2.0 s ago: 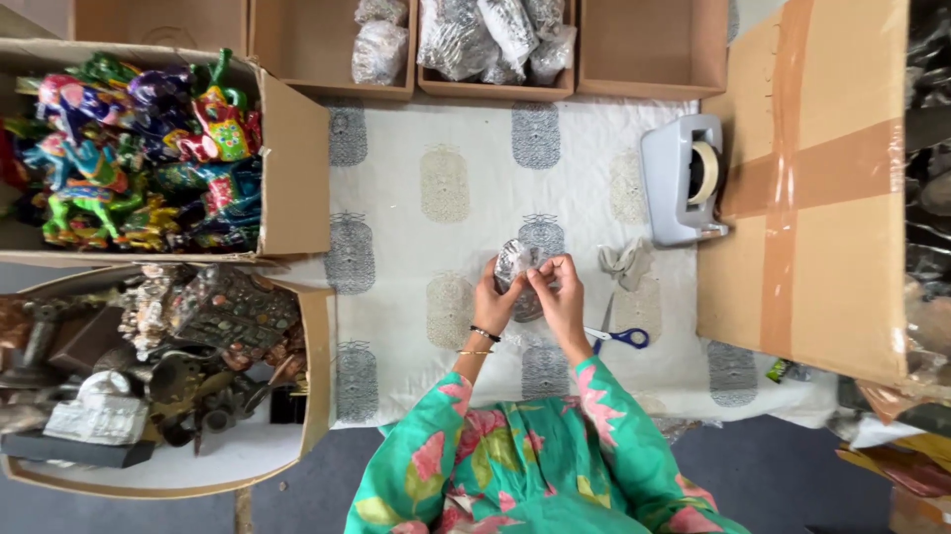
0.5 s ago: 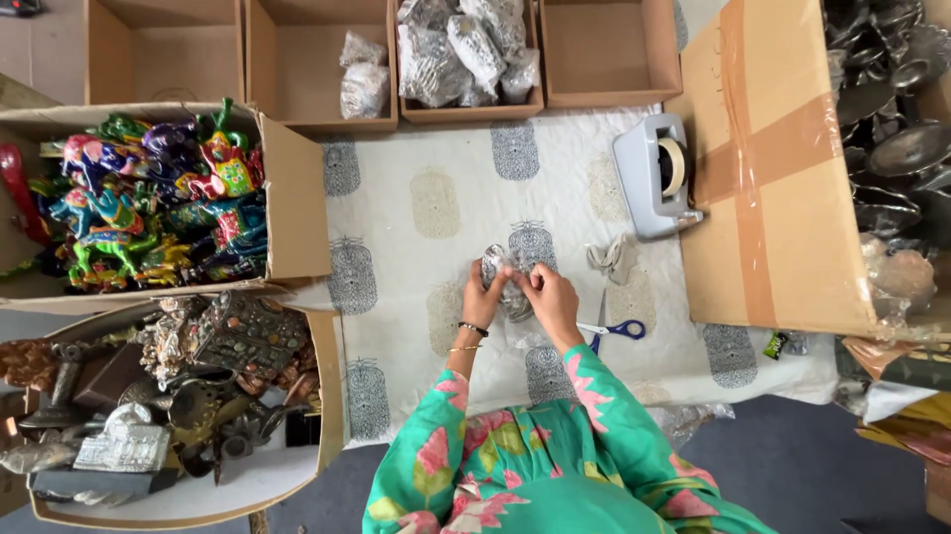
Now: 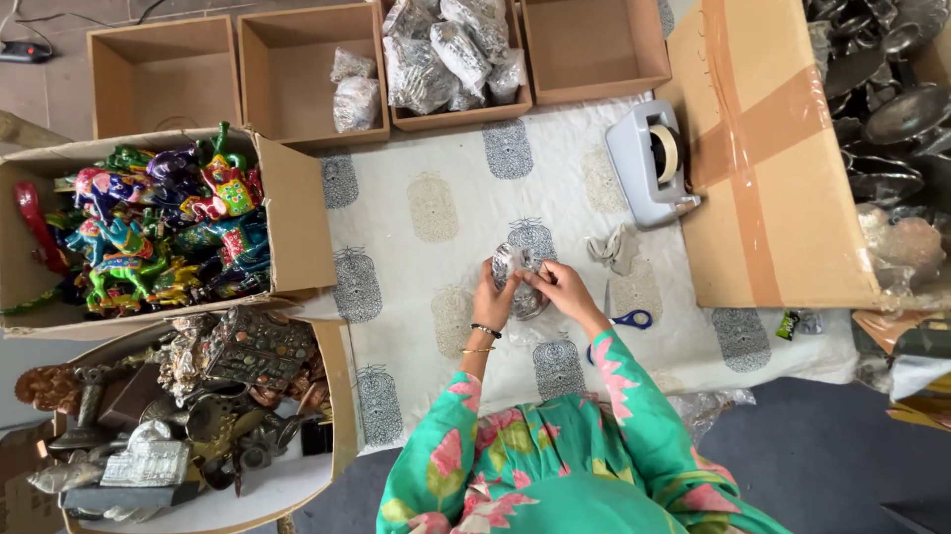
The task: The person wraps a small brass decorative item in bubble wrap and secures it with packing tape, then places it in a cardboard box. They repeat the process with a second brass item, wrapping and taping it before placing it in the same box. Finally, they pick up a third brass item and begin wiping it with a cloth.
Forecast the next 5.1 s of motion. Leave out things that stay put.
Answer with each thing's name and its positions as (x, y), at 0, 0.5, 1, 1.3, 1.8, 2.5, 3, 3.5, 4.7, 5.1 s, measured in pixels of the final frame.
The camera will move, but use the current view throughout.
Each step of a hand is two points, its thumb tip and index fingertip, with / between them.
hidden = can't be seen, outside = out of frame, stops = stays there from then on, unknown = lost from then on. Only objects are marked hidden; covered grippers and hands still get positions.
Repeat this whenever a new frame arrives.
bubble-wrapped metal figurine: (514, 277) (515, 280) (503, 282) (509, 281) (520, 258) (511, 271) (498, 279) (516, 284) (521, 263) (527, 261)
left hand: (519, 273)/(500, 259) (513, 270)/(498, 260) (495, 270)/(486, 273) (493, 271)/(474, 269) (501, 287)/(462, 278) (509, 280)/(493, 257) (490, 281)/(477, 261) (507, 278)/(499, 265) (514, 275)/(509, 240) (514, 266)/(525, 233)
right hand: (527, 276)/(552, 283) (524, 275)/(531, 257) (554, 272)/(554, 265) (515, 301)/(533, 282) (542, 283)/(532, 264) (532, 304)/(518, 275) (509, 306)/(514, 257) (520, 288)/(526, 267) (523, 264)/(532, 251) (532, 269)/(536, 256)

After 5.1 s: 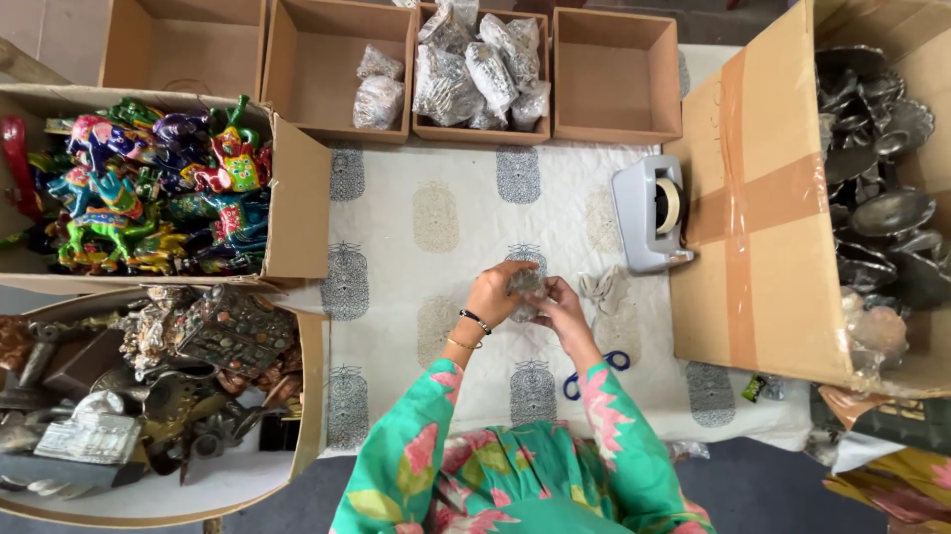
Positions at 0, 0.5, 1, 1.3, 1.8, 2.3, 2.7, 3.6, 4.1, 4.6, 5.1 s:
bubble-wrapped metal figurine: (528, 289) (521, 290) (524, 290) (514, 288) (555, 305) (510, 304) (525, 316) (521, 309) (453, 162) (477, 16) (477, 39)
left hand: (515, 292)/(533, 262) (518, 310)/(532, 265) (506, 295)/(499, 256) (510, 297)/(511, 258) (494, 304)/(497, 322) (518, 321)/(476, 290) (527, 334)/(510, 279) (507, 313)/(518, 287) (467, 171)/(446, 155) (487, 27)/outside (519, 49)/outside
right hand: (530, 297)/(535, 286) (523, 295)/(536, 286) (524, 283)/(530, 266) (515, 288)/(525, 274) (555, 305)/(561, 293) (554, 338)/(544, 311) (530, 336)/(542, 300) (562, 308)/(564, 292) (561, 299)/(566, 284) (552, 299)/(559, 286) (552, 295)/(558, 279)

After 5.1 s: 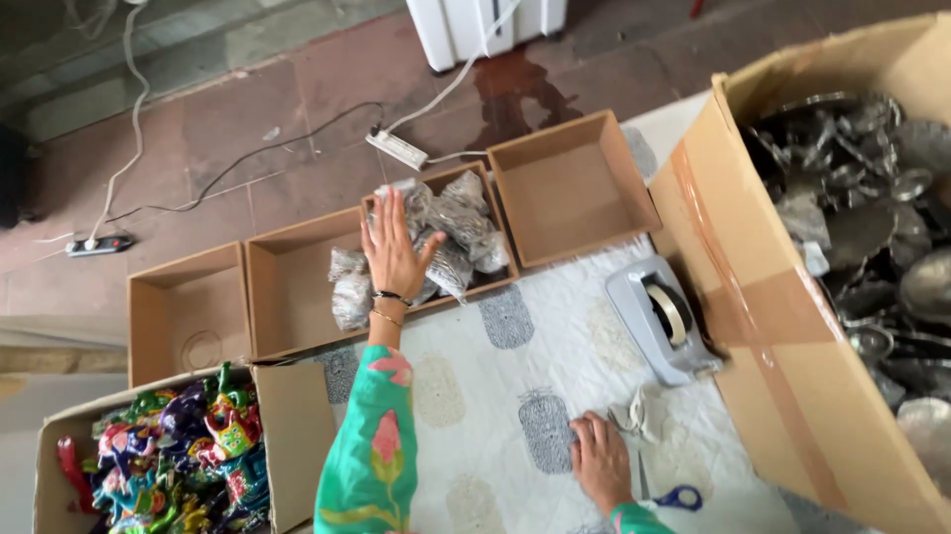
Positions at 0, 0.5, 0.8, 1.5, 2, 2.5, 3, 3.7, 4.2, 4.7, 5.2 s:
small grey wiping cloth: (639, 415) (639, 415) (639, 415) (555, 472) (526, 505) (555, 457) (563, 441) (559, 432) (554, 437) stops
left hand: (445, 234)/(398, 193) (490, 313)/(440, 285) outside/(585, 522) outside/(512, 521) outside/(492, 526) outside outside outside outside outside outside
right hand: (575, 443)/(576, 425) (585, 451)/(586, 433) (588, 454)/(588, 439) (556, 492)/(549, 474) outside (556, 487)/(540, 481) (563, 467)/(549, 464) (555, 457)/(544, 454) (551, 461)/(540, 458) stops

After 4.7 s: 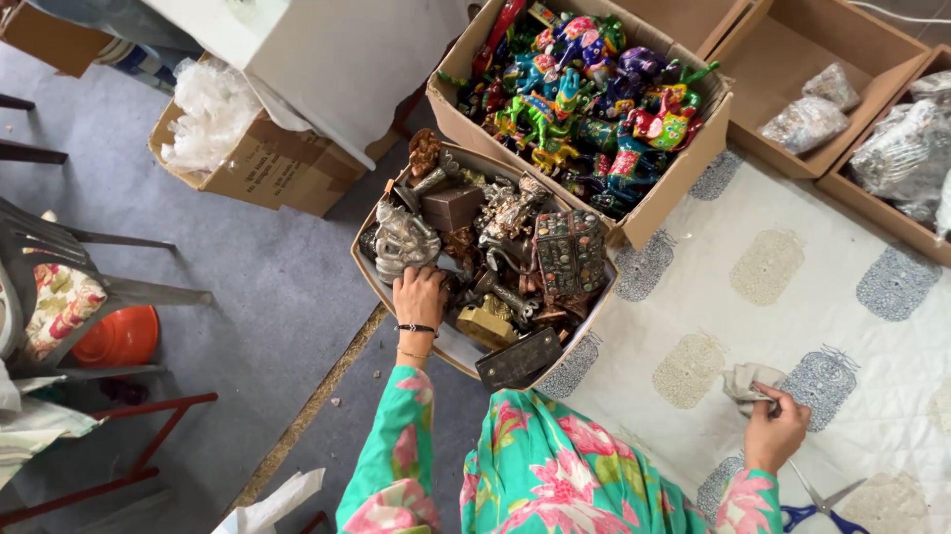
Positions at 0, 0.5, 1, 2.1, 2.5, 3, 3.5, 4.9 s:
small grey wiping cloth: (752, 386) (750, 391) (756, 388) (736, 410) (745, 442) (802, 450) (831, 523) (778, 518)
brass figurine with round base: (450, 286) (449, 286) (450, 298) (654, 363) (728, 434) (792, 496) (874, 425) (790, 424)
left hand: (442, 291)/(441, 272) (436, 289)/(435, 276) (430, 298)/(428, 286) (606, 329)/(621, 327) (704, 402)/(708, 405) (790, 481)/(783, 465) (827, 420)/(843, 412) (754, 458)/(777, 443)
right hand: (763, 399)/(759, 387) (758, 402)/(758, 392) (764, 403)/(762, 390) (753, 428)/(757, 413) (777, 456)/(756, 438) (835, 475)/(816, 455) outside/(855, 528) (796, 519)/(807, 512)

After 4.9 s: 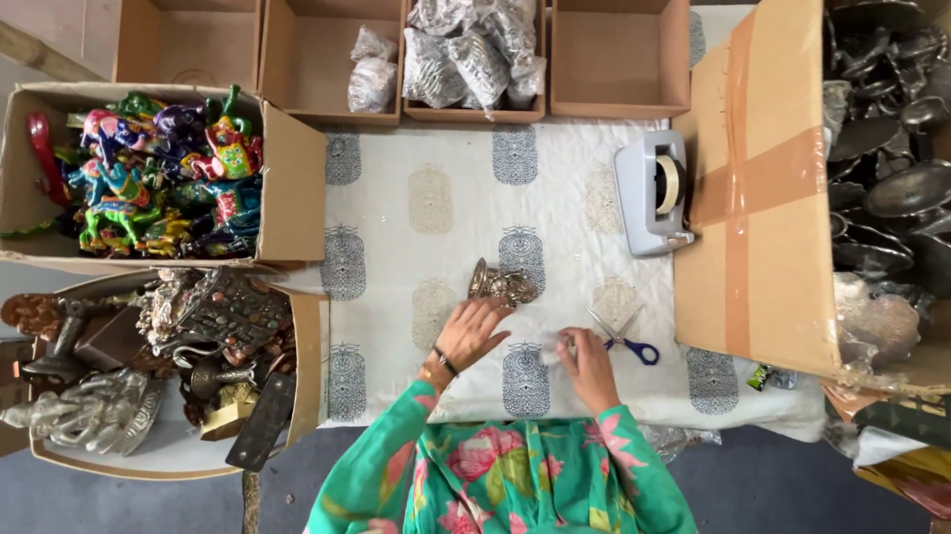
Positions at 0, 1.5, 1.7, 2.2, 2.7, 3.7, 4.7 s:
small grey wiping cloth: (557, 353) (524, 295) (498, 281) (527, 278) (535, 282) (544, 298) (544, 298)
brass figurine with round base: (502, 285) (494, 295) (483, 290) (492, 292) (495, 295) stops
left hand: (504, 329)/(503, 306) (488, 326)/(477, 269) (484, 323)/(472, 265) (483, 325)/(473, 268) (483, 327)/(472, 268) (473, 280)/(473, 281) (397, 281)/(392, 281)
right hand: (559, 346)/(565, 333) (540, 291)/(536, 275) (513, 272)/(506, 260) (534, 277)/(522, 275) (549, 283)/(536, 271) (557, 297)/(554, 288) (559, 297)/(554, 289)

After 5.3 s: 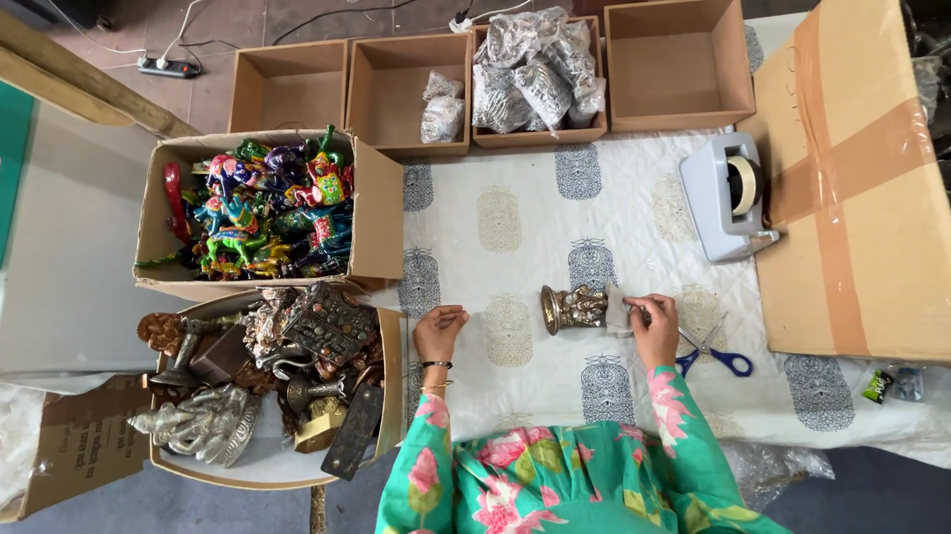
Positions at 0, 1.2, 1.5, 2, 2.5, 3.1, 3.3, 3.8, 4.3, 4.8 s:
small grey wiping cloth: (618, 311) (605, 298) (568, 308) (583, 290) (612, 298) (596, 293) (559, 301) (601, 296) (556, 307) (563, 351)
left hand: (465, 313)/(459, 308) (550, 340)/(541, 282) (552, 340)/(543, 282) (556, 335)/(543, 278) stops
right hand: (633, 309)/(628, 301) (620, 305)/(611, 300) (576, 314)/(573, 304) (580, 294)/(587, 289) (624, 302)/(615, 292) (609, 301)/(604, 290) (569, 303)/(567, 296) (614, 304)/(609, 291) (571, 333)/(559, 320) (581, 364)/(566, 353)

